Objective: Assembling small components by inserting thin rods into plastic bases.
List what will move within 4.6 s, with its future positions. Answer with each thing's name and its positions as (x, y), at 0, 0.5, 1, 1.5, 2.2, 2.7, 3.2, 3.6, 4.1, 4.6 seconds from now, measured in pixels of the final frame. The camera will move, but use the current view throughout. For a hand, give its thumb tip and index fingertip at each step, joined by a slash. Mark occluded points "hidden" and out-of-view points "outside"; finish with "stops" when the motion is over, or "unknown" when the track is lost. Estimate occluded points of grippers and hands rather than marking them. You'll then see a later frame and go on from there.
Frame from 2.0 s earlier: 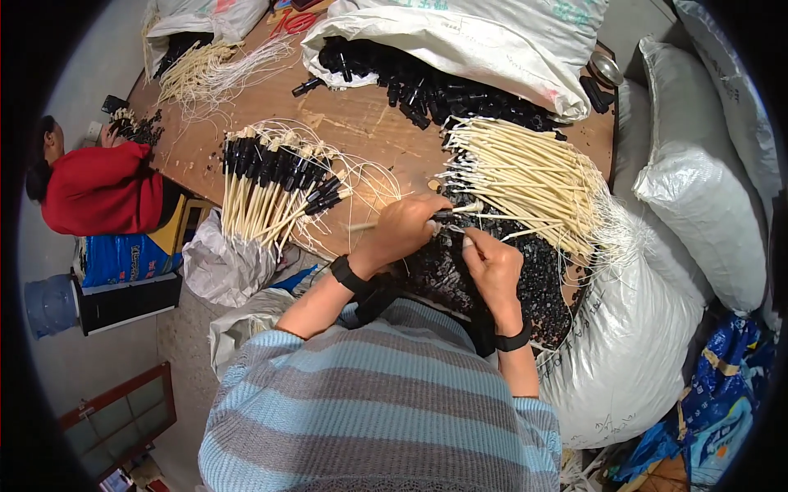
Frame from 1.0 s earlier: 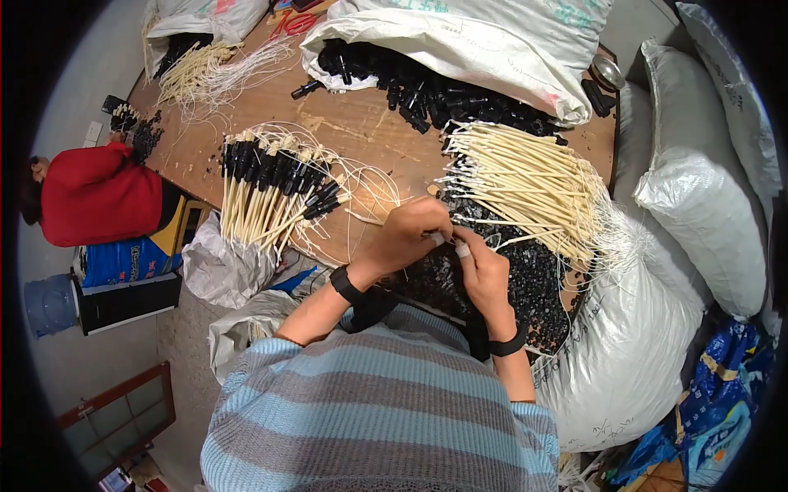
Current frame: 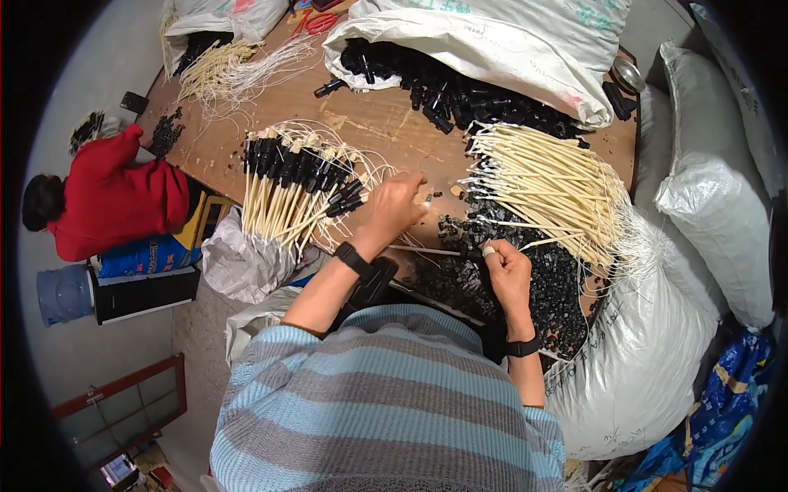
cream rod with white string: (433, 251) (409, 231) (405, 223) (404, 222) (385, 224) (306, 222) (323, 229) stops
black plastic base: (480, 253) (462, 229) (460, 224) (462, 228) (464, 233) (330, 180) stops
cream rod with white string: hidden hidden hidden hidden hidden hidden (552, 238) (504, 225) (523, 258) (532, 271)
black plastic base: hidden hidden hidden hidden hidden hidden (442, 134) (453, 179) (464, 222) (459, 228)
metal tweezers: hidden hidden hidden hidden hidden hidden hidden hidden (482, 229) (500, 232)
left hand: (419, 200)/(425, 182) (466, 234)/(469, 223) (465, 230)/(467, 221) (457, 239)/(476, 222) (450, 235)/(463, 225) (378, 178)/(375, 148) (435, 140)/(448, 127) (442, 189)/(456, 171) (445, 217)/(466, 205) (443, 225)/(460, 218)
right hand: (487, 249)/(483, 250) (477, 235)/(473, 239) (473, 236)/(473, 233) (491, 247)/(485, 225) (465, 241)/(471, 234) (448, 254)/(453, 234) (562, 242)/(562, 233) (522, 234)/(519, 222) (495, 237)/(494, 226) (480, 235)/(481, 231)

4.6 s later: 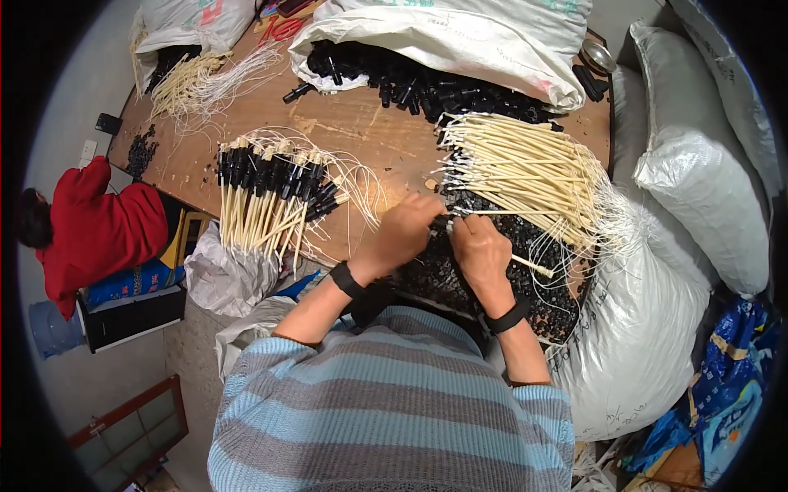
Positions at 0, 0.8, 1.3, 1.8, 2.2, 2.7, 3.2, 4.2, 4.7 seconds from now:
cream rod with white string: (515, 258) (381, 217) (380, 226) (379, 226) (377, 230) (415, 238) (388, 222) (387, 231) (349, 227)
black plastic base: (437, 221) (412, 196) (429, 212) (440, 224) (440, 230) (458, 236) (446, 226) (449, 231) (419, 216)
metal tweezers: (479, 222) (513, 224) (454, 230) (448, 229) hidden hidden hidden hidden (449, 229)
left hand: (421, 220)/(437, 211) (420, 212)/(429, 194) (421, 224)/(435, 205) (429, 237)/(447, 218) (430, 232)/(438, 227) (414, 196)/(417, 179) (456, 228)/(456, 213) (442, 242)/(456, 223) (408, 219)/(413, 207)
right hand: (459, 227)/(460, 222) (523, 242)/(521, 239) (460, 237)/(460, 229) (457, 236)/(457, 226) (451, 237)/(451, 227) (464, 241)/(462, 239) (459, 229)/(456, 229) (478, 239)/(471, 227) (443, 221)/(455, 197)

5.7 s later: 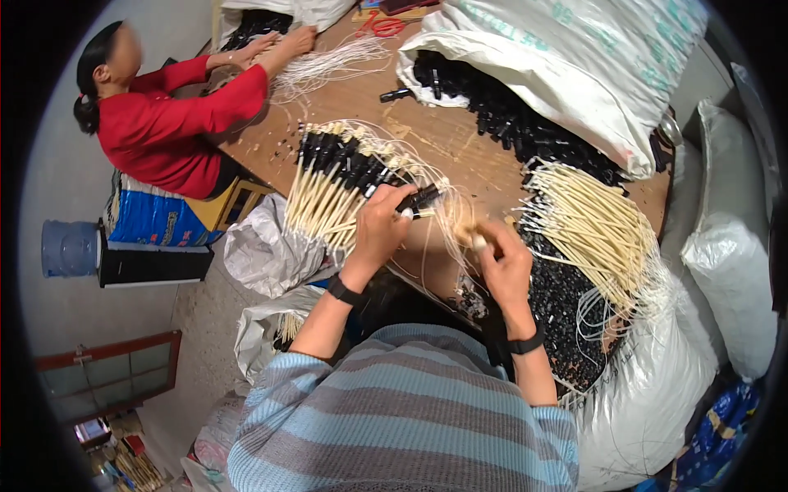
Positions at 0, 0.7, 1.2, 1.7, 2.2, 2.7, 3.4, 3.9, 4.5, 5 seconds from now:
cream rod with white string: (372, 221) (393, 234) (363, 213) hidden hidden hidden hidden hidden hidden hidden
black plastic base: (417, 199) (446, 227) (399, 180) hidden hidden hidden hidden hidden hidden hidden
cream rod with white string: hidden hidden hidden hidden hidden (576, 239) (535, 245) (528, 260) (520, 264) (518, 268)
black plastic base: hidden hidden hidden hidden (485, 184) (484, 189) (494, 223) (493, 224) (492, 227) (493, 244)
black plastic base: hidden hidden hidden hidden (486, 145) (472, 131) stops
left hand: (400, 211)/(408, 188) (437, 234)/(449, 214) (403, 191)/(408, 163) (493, 155)/(507, 122) (466, 231)/(488, 220) (476, 193)/(492, 183) (483, 226)/(495, 203) (485, 224)/(502, 211) (485, 228)/(506, 222) (488, 239)/(513, 232)
right hand: (479, 241)/(479, 226) (475, 236)/(482, 225) (450, 268)/(451, 247) (484, 297)/(486, 281) (542, 272)/(546, 262) (598, 253)/(599, 242) (554, 285)/(557, 275) (552, 296)/(551, 287) (544, 299)/(545, 289) (537, 296)/(539, 287)

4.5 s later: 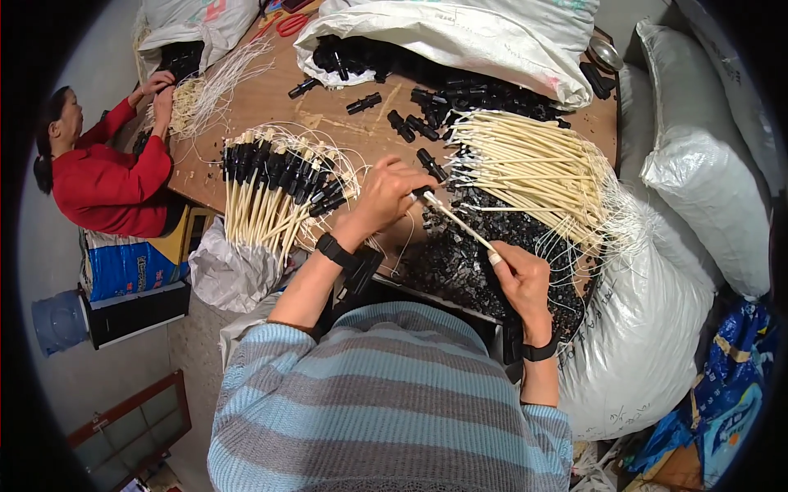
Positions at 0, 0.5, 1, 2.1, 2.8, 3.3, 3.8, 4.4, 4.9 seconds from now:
cream rod with white string: (461, 224) (458, 228) (423, 211) (400, 239) (419, 244) (416, 242) (389, 227) (393, 220) (398, 228)
black plastic base: (421, 192) (426, 209) (430, 204) (437, 232) (466, 244) (464, 243) (444, 219) (436, 216) (454, 227)
left hand: (416, 195)/(435, 184) (421, 206)/(445, 192) (431, 214)/(432, 205) (436, 241)/(454, 223) (393, 183)/(406, 172) (399, 201)/(405, 192) (453, 220)/(459, 203) (440, 216)/(438, 211) (444, 236)/(463, 218)
right hand: (495, 254)/(495, 244) (487, 253)/(487, 243) (467, 247)/(469, 237) (455, 241)/(455, 231) (471, 241)/(469, 243) (467, 238)/(463, 239) (456, 225)/(452, 223) (455, 231)/(455, 228) (480, 239)/(476, 221)

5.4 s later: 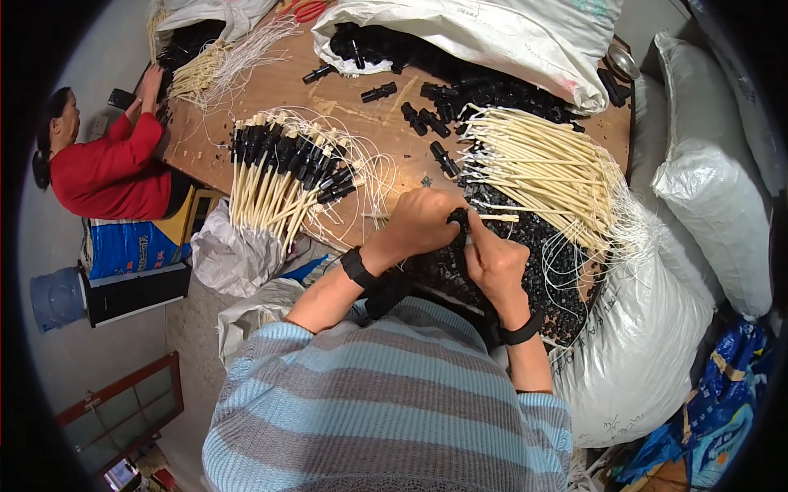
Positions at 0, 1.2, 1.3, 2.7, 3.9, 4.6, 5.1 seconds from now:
cream rod with white string: (431, 218) (287, 198) (290, 196) hidden hidden hidden hidden
black plastic base: (457, 218) (307, 157) (310, 156) hidden hidden hidden hidden
cream rod with white string: hidden hidden hidden (472, 228) (409, 213) (389, 220) (420, 231)
black plastic base: (445, 159) (445, 159) (445, 159) (439, 213) (444, 216) (443, 232) (466, 234)
left hand: (450, 221)/(465, 207) (324, 166)/(316, 145) (324, 165)/(314, 139) (431, 201)/(457, 200) (429, 221)/(453, 207) (440, 232)/(446, 229) (417, 180)/(427, 164)
right hand: (475, 234)/(470, 209) (456, 219)/(465, 195) (453, 226)/(461, 200) (497, 240)/(502, 216) (469, 228)/(469, 221) (457, 232)/(454, 225) (473, 233)/(471, 231)

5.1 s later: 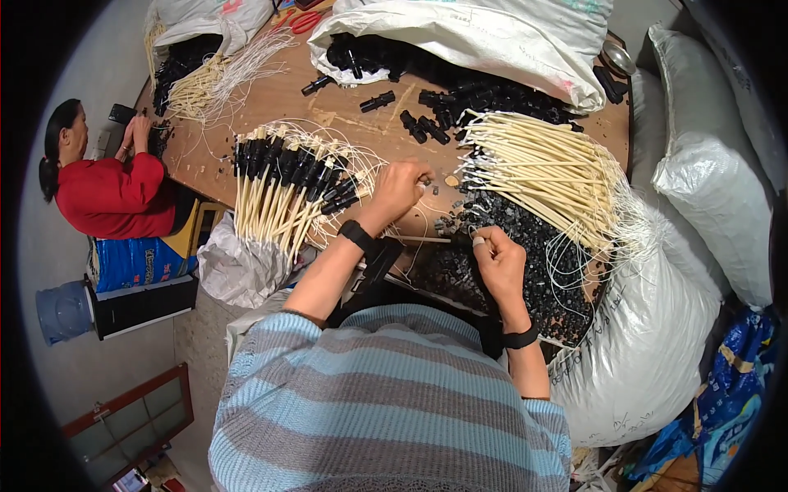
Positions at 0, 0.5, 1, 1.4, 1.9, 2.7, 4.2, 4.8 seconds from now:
cream rod with white string: (425, 239) (424, 215) (408, 213) (399, 229) (400, 221) (309, 207) hidden hidden
black plastic base: (470, 240) (468, 232) (465, 224) (454, 217) (461, 227) (327, 165) hidden hidden
cream rod with white string: hidden hidden hidden hidden hidden hidden (485, 232) (422, 195)
black plastic base: (412, 127) (412, 127) (412, 127) (412, 127) (412, 127) (412, 127) (476, 225) (423, 193)
metal tweezers: hidden hidden hidden (468, 226) hidden hidden hidden (520, 265)
left hand: (421, 188)/(430, 171) (472, 235)/(489, 228) (462, 224)/(474, 213) (456, 211)/(463, 205) (455, 232)/(472, 217) (361, 165)/(362, 139) (466, 234)/(483, 232) (431, 213)/(441, 195)
right hand: (478, 239)/(476, 237) (481, 230)/(476, 225) (477, 228)/(478, 223) (474, 235)/(477, 228) (486, 243)/(481, 225) (467, 227)/(473, 209) (496, 239)/(490, 205) (544, 240)/(534, 240)

